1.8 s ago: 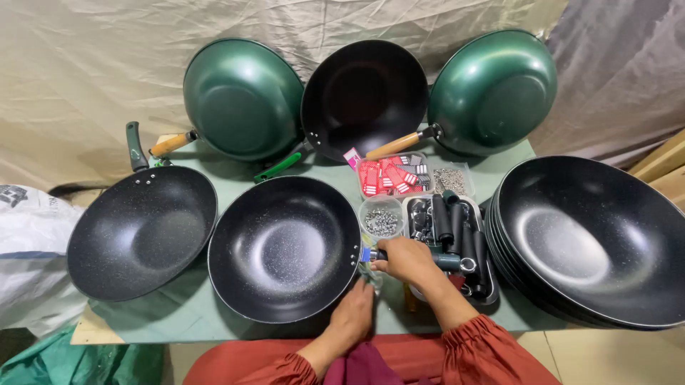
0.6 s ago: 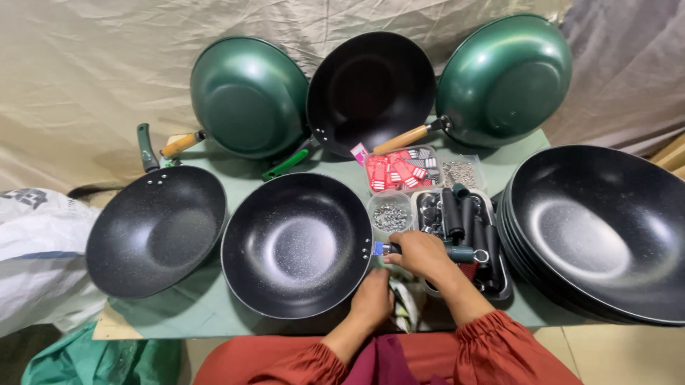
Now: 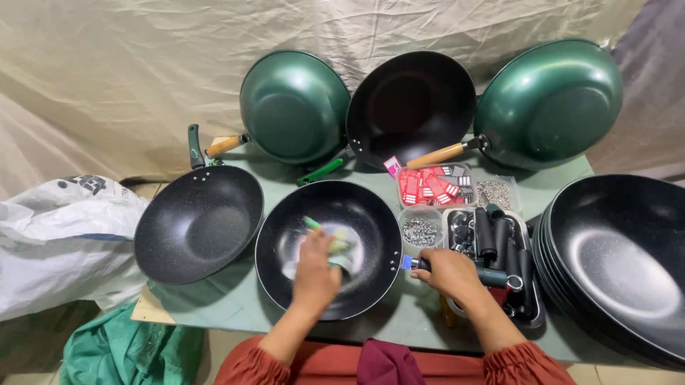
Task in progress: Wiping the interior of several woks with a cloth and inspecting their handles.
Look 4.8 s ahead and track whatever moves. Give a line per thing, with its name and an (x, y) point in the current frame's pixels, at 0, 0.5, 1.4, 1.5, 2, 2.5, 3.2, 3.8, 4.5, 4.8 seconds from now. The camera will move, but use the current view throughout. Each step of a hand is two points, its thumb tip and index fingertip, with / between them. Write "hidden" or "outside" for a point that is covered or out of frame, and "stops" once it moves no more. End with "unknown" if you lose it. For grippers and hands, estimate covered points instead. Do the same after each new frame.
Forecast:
green and white patterned cloth: (329, 248) (353, 232) (345, 282) (359, 268) (330, 214) (309, 267) (364, 220) (314, 264) (361, 219) (299, 231)
left hand: (332, 268)/(333, 239) (373, 256)/(372, 230) (351, 303)/(363, 287) (370, 291)/(380, 270) (330, 228)/(346, 203) (308, 277)/(310, 256) (364, 233)/(375, 211) (320, 275)/(311, 255) (366, 219)/(365, 205) (312, 227)/(308, 223)
right hand: (416, 274)/(421, 263) (414, 273)/(426, 262) (412, 269)/(423, 260) (414, 270)/(418, 257) (415, 265)/(420, 254) (415, 261)/(418, 250) (416, 257)/(412, 243) stops

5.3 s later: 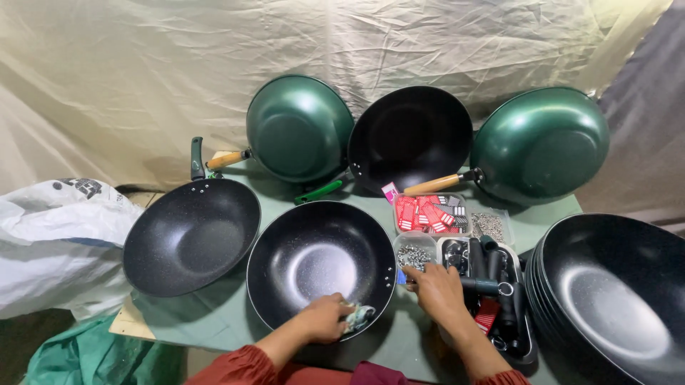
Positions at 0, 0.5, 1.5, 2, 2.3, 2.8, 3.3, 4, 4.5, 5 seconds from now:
black speckled wok with dark handle and hanging ring: (321, 272) (321, 271) (318, 272) (318, 270) (318, 276) (322, 292) (323, 289) (318, 286) stops
green and white patterned cloth: (356, 317) (346, 242) (400, 287) (370, 219) (322, 203) (289, 226) (264, 282) (372, 299) (321, 256) (367, 310)
left hand: (347, 325)/(356, 310) (351, 251)/(342, 228) (397, 297)/(399, 273) (374, 227)/(376, 212) (326, 213)/(320, 197) (291, 239)/(279, 222) (251, 287)/(254, 271) (363, 315)/(371, 290) (320, 266)/(316, 245) (360, 317)/(365, 308)
right hand: (411, 284)/(404, 271) (410, 282)/(403, 268) (434, 282)/(420, 275) (423, 292)/(418, 272) (421, 288)/(417, 273) (426, 296)/(420, 276) (425, 297)/(421, 276) (425, 290)/(414, 271) (440, 285)/(429, 268) (446, 283)/(446, 266)

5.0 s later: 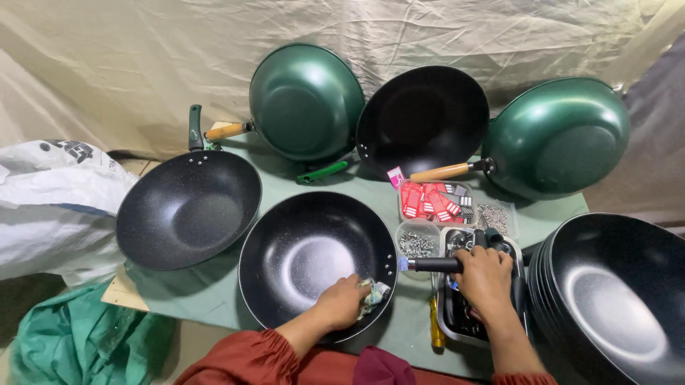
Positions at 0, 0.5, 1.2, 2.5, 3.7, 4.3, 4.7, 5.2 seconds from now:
green and white patterned cloth: (370, 296) (337, 230) (371, 291) (354, 302) (349, 300) (406, 253) (417, 265) (438, 259)
left hand: (363, 303)/(368, 293) (339, 243)/(334, 223) (360, 307)/(363, 289) (353, 311)/(357, 292) (346, 307)/(345, 291) (403, 261)/(401, 243) (414, 280)/(412, 262) (436, 274)/(434, 254)
right hand: (454, 274)/(455, 257) (447, 280)/(444, 258) (445, 276)/(441, 256) (442, 275)/(435, 254) (459, 273)/(455, 255) (463, 277)/(461, 257) (464, 282)/(476, 263) (506, 261)/(504, 257)

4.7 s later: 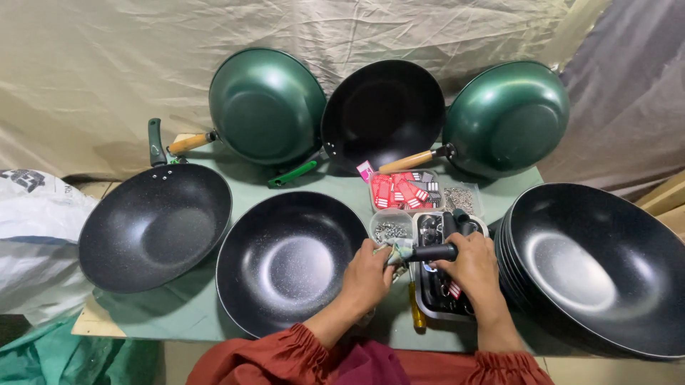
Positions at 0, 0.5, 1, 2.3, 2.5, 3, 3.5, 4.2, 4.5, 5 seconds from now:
green and white patterned cloth: (393, 255) (412, 246) (469, 236) (408, 234) (400, 231) (476, 230) (402, 237) (472, 226) (426, 236) (440, 232)
left hand: (391, 269)/(388, 252) (412, 261)/(408, 242) (466, 249)/(464, 230) (403, 238)/(407, 229) (392, 241)/(398, 223) (484, 241)/(483, 230) (401, 233)/(399, 229) (470, 231)/(468, 224) (425, 230)/(424, 227) (438, 235)/(439, 227)
right hand: (439, 265)/(448, 245) (475, 240)/(474, 236) (491, 232)/(481, 229) (499, 236)/(486, 225) (499, 235)/(486, 224) (504, 239)/(490, 228) (508, 237)/(489, 225) (505, 240)/(488, 227) stops

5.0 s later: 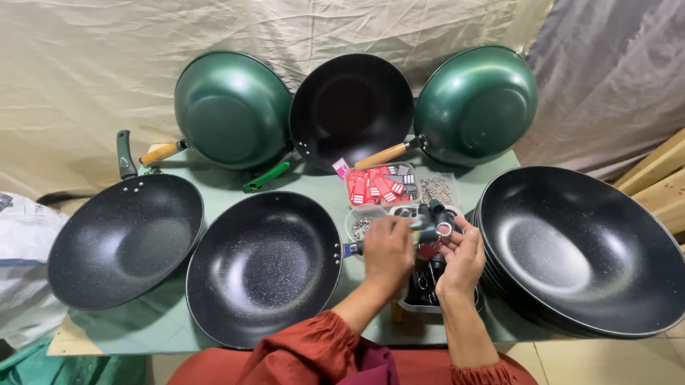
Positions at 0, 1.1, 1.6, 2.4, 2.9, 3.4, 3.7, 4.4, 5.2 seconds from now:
black speckled wok with dark handle and hanging ring: (264, 271) (265, 268) (264, 269) (273, 265) (282, 260) stops
green and white patterned cloth: (413, 229) (358, 253) (339, 297) (220, 297) (221, 240) (259, 207) (318, 203) (347, 281) (267, 231)
left hand: (411, 233)/(412, 224) (357, 264)/(360, 252) (323, 317)/(341, 296) (211, 307)/(220, 294) (223, 252)/(213, 232) (255, 206)/(261, 190) (315, 199)/(328, 189) (336, 289)/(343, 276) (268, 240)/(263, 226)
right hand: (475, 231)/(459, 219) (447, 237)/(466, 220) (445, 229)/(463, 220) (455, 231)/(476, 218) (463, 233)/(481, 218) (467, 233)/(481, 221) (468, 232)/(478, 223) (467, 236)/(476, 225) (464, 230)/(470, 225)

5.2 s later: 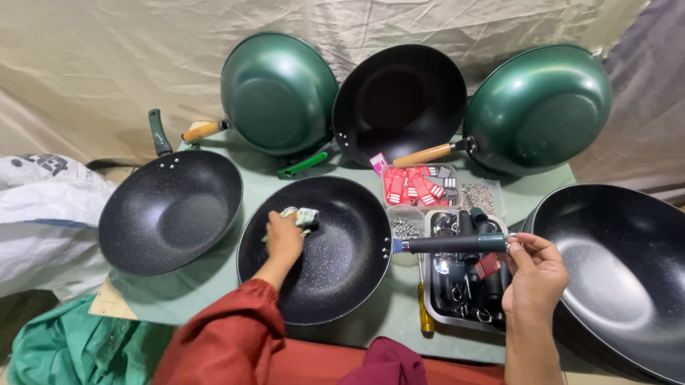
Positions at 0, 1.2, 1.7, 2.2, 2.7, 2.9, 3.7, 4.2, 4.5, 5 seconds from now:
green and white patterned cloth: (299, 220) (339, 238) (317, 295) (316, 237) (353, 251) (346, 282) (314, 225) (352, 258) (347, 272) (348, 252)
left hand: (299, 229)/(296, 215) (341, 243)/(353, 227) (323, 299)/(325, 276) (318, 239)/(313, 225) (355, 257)/(355, 236) (356, 285)/(358, 269) (310, 234)/(306, 218) (349, 260)/(355, 244) (353, 276)/(356, 260) (345, 256)/(345, 241)

